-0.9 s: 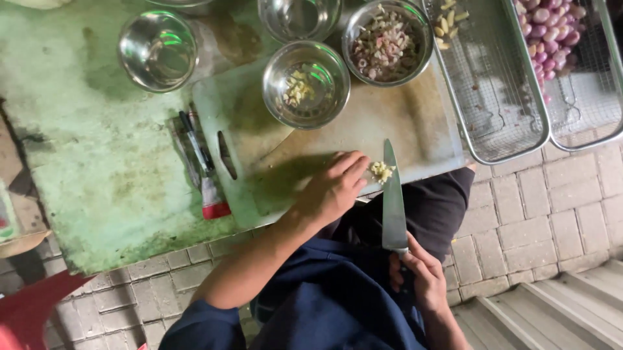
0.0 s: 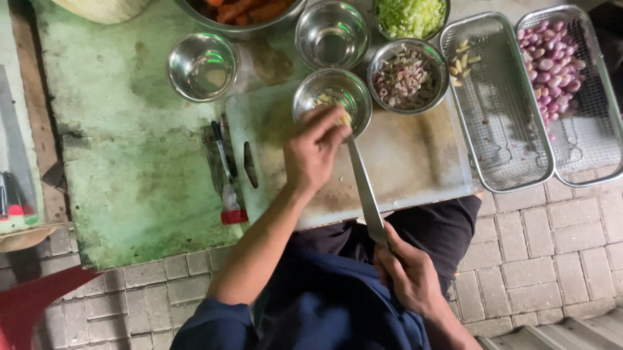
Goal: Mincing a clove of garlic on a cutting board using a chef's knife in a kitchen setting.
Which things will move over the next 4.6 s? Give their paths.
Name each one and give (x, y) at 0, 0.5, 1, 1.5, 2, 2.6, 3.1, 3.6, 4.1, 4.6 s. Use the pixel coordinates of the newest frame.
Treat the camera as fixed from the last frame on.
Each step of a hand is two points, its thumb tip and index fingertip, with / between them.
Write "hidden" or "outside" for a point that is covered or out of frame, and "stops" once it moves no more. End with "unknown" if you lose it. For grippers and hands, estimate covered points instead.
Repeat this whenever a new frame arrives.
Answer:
chef's knife with black handle: (371, 211) (443, 204) (446, 182) (440, 154) (436, 156) stops
left hand: (348, 126)/(343, 110) (342, 142)/(355, 151) (353, 158)/(353, 142) (350, 157)/(352, 148) (348, 164)/(354, 162) (340, 168)/(351, 166) (340, 177)/(347, 175) (340, 192)/(352, 193) (368, 194)/(377, 191) (364, 192)/(367, 194)
right hand: (386, 253)/(383, 219) (448, 254)/(451, 227) (440, 233)/(451, 202) (422, 193)/(441, 165) (461, 229)/(482, 209) (455, 255)/(462, 236) (458, 251)/(467, 231) (458, 253)/(467, 236) (457, 267)/(462, 245) (451, 274)/(454, 262)

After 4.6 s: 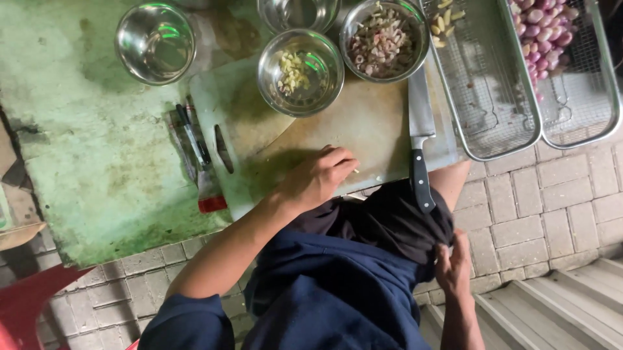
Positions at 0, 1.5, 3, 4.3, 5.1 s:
chef's knife with black handle: (421, 126) (421, 126) (450, 209) (446, 204) (464, 213)
peeled garlic cloves: (444, 22) (444, 22) (444, 22) (444, 22) (463, 20)
left hand: (347, 169)/(350, 171) (371, 190)/(369, 195) (446, 23)/(452, 23) outside (466, 11)/(477, 12)
right hand: (441, 244)/(444, 231) (425, 204)/(450, 183) (429, 247)/(424, 238) (428, 243)/(423, 230) (441, 257)/(433, 240)

